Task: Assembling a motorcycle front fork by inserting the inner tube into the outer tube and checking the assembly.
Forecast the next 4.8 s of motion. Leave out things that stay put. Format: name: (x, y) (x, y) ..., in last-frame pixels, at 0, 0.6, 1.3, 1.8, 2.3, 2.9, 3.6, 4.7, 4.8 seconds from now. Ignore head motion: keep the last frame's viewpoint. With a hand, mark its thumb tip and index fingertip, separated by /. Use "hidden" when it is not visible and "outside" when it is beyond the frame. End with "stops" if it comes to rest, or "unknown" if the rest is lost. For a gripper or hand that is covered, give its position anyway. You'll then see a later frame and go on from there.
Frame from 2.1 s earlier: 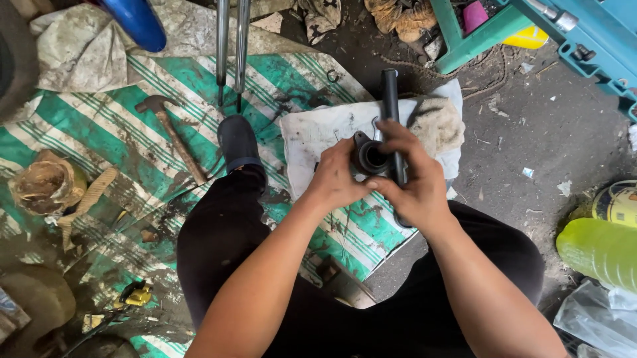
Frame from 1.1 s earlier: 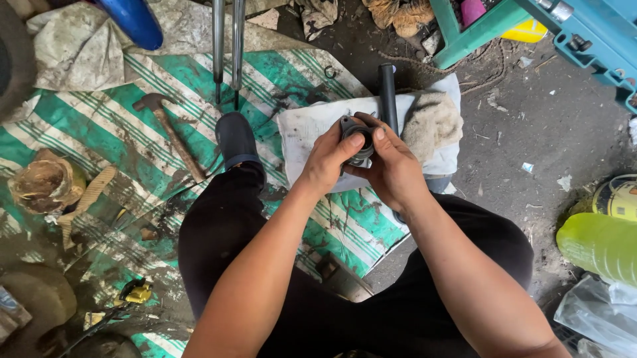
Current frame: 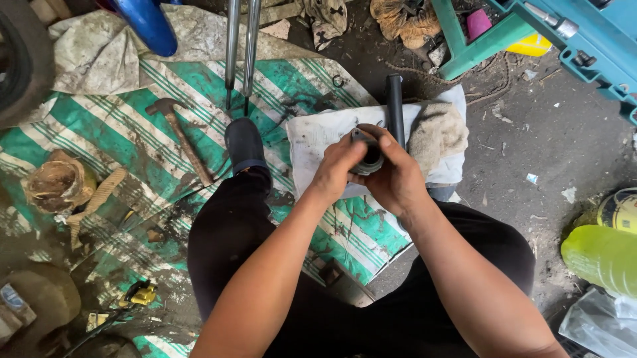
black outer fork tube: (366, 154) (360, 158) (376, 157) (371, 162) (370, 161) (353, 149) (316, 147) (320, 158) (320, 158)
black rubber seal ring: (369, 154) (361, 160) (377, 156) (375, 162) (375, 163) (449, 130) (509, 139) (427, 159) (409, 165)
black rubber seal ring: hidden hidden hidden hidden hidden hidden (368, 167) (368, 167) (357, 155)
left hand: (363, 140)/(373, 135) (353, 134)/(367, 141) (380, 178)/(368, 148) (386, 189)/(366, 158) (373, 182)/(364, 159) (368, 160)/(352, 142) (326, 103)/(299, 98) (365, 181)/(358, 160) (361, 165)/(351, 153)
right hand: (383, 137)/(359, 127) (371, 138)/(353, 127) (419, 147)/(388, 125) (361, 187)/(375, 158) (364, 184)/(378, 167) (461, 147)/(442, 108) (540, 133)/(507, 146) (413, 160)/(419, 150) (397, 167)/(404, 161)

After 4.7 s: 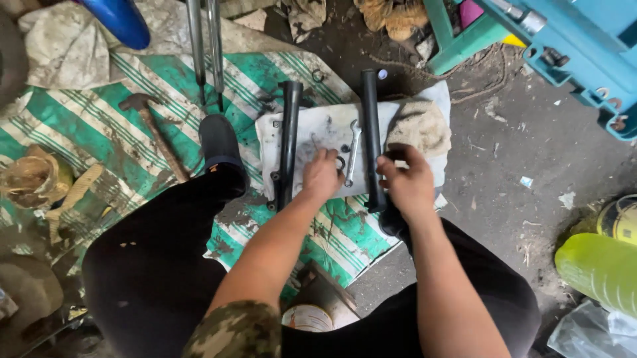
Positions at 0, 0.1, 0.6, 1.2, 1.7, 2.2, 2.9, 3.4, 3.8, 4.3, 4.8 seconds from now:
black rubber seal ring: (396, 155) (383, 161) (335, 150) (338, 165) stops
black rubber seal ring: (338, 163) (325, 150) (262, 128) (329, 104) (353, 88) (375, 100) (477, 307) (511, 357) (482, 337) (463, 313) (400, 282)
chrome inner fork tube: (215, 45) (215, 45) (215, 45) (215, 45) outside outside outside (223, 174) (213, 169) (205, 169) (214, 173)
left hand: (342, 176)/(336, 154) (335, 160)/(325, 147) (282, 145)/(271, 115) (254, 42)/(241, 33) outside outside outside (148, 146)/(156, 164) (132, 149)/(140, 167) (124, 153)/(127, 167) (129, 157)/(133, 171)
right hand: (380, 156)/(389, 145) (370, 162)/(379, 156) (323, 147)/(331, 136) (378, 102)/(334, 91) (388, 125)/(352, 96) (398, 125)/(377, 95) (475, 284)/(473, 248) (500, 332)/(508, 302) (473, 318)/(485, 291) (461, 296)/(465, 264) (404, 270)/(409, 250)

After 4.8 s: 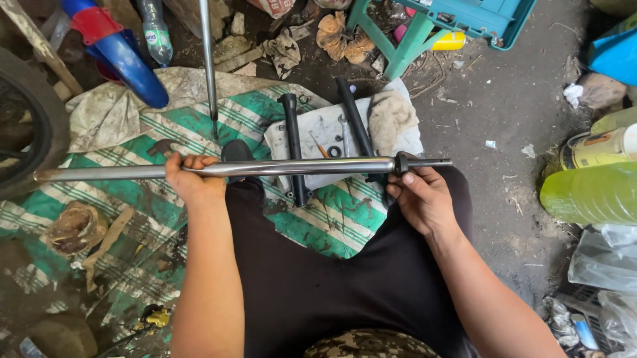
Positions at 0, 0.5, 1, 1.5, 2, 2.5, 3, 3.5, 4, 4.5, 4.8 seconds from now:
black rubber seal ring: (400, 164) (394, 157) (396, 154) (397, 154) (398, 153) (391, 154) (402, 178) (400, 196) (386, 207) (394, 208) (387, 217)
left hand: (179, 151)/(181, 164) (179, 152)/(182, 164) (181, 151)/(183, 163) (185, 150)/(188, 162) (189, 150)/(191, 163) (180, 151)/(184, 165) (195, 142)/(197, 155) (210, 138)/(211, 152) (203, 139)/(203, 152) stops
right hand: (405, 179)/(404, 164) (394, 171)/(394, 156) (394, 169)/(396, 157) (395, 168)/(396, 161) (396, 167)/(397, 156) (388, 169)/(389, 154) (408, 202)/(417, 163) (397, 210)/(409, 197) (379, 227)/(391, 226) (384, 228)/(404, 220) (375, 244)/(392, 242)

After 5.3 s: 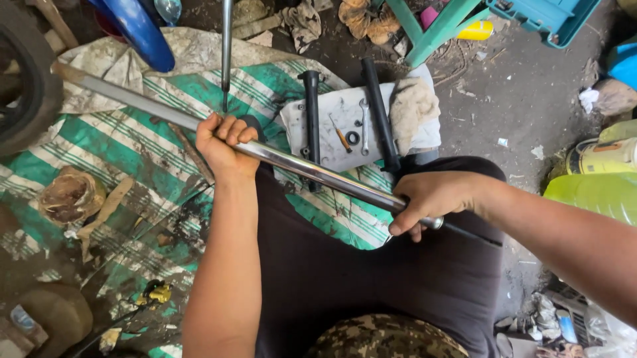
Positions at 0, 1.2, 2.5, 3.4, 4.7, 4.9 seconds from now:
black rubber seal ring: (402, 205) (386, 113) (369, 115) (378, 135) (401, 135) (397, 112)
chrome inner fork tube: (261, 151) (311, 129) (317, 133) (308, 138) (255, 98) (255, 82)
left hand: (217, 115)/(216, 130) (239, 125)/(239, 134) (257, 124)/(253, 130) (237, 117)/(237, 124) (202, 54)/(220, 81) (205, 39)/(226, 67)
right hand: (390, 234)/(408, 228) (372, 140)/(380, 90) (361, 139)/(376, 90) (377, 162)/(372, 119) (393, 147)/(404, 128) (396, 124)/(403, 108)

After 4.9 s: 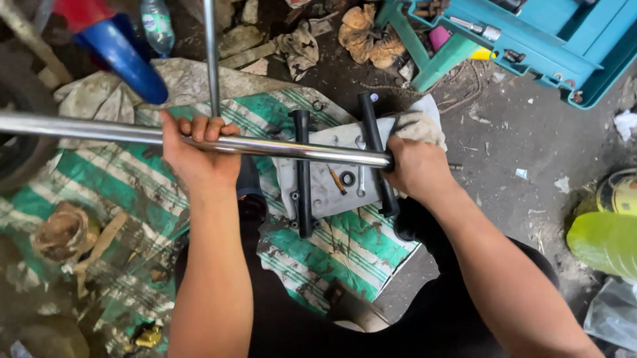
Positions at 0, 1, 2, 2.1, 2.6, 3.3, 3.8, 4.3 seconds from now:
black rubber seal ring: (389, 160) (357, 177) (310, 161) (310, 158) (312, 128) stops
chrome inner fork tube: (224, 143) (208, 138) (210, 121) (211, 120) (247, 126) (272, 131) (270, 128) (247, 124)
left hand: (160, 109)/(187, 133) (163, 104)/(172, 126) (225, 114)/(222, 127) (227, 110)/(224, 125) (202, 98)/(211, 120) (190, 104)/(211, 122) (186, 98)/(210, 120) (186, 99)/(212, 117)
right hand: (388, 173)/(396, 155) (350, 192)/(356, 182) (302, 190)/(310, 183) (302, 184)/(310, 176) (347, 126)/(353, 94) (328, 211)/(336, 197) (326, 220)/(335, 205) (321, 194)/(326, 175)

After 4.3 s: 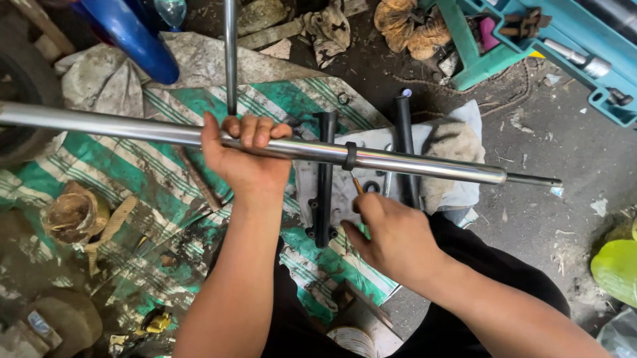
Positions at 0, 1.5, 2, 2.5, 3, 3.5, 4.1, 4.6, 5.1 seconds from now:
black rubber seal ring: (349, 156) (351, 177) (356, 187) (376, 199) (391, 228) (396, 259) (395, 265) (399, 259) (438, 304)
chrome inner fork tube: (274, 147) (249, 137) (250, 144) (259, 151) (267, 188) (256, 228) (273, 294) (290, 310) (611, 281)
left hand: (205, 116)/(234, 138) (286, 128)/(280, 150) (296, 138)/(287, 159) (307, 150)/(295, 168) (302, 185)/(289, 203) (270, 223)/(267, 237) (248, 289)/(253, 306) (304, 335)/(288, 337) unknown
right hand: (349, 228)/(358, 209) (327, 197)/(341, 176) (342, 205)/(350, 196) (357, 223)/(369, 214) (370, 253)/(385, 241) (376, 281)/(386, 267) (371, 280)/(372, 256) (378, 275)/(373, 251) (395, 327)/(400, 302)

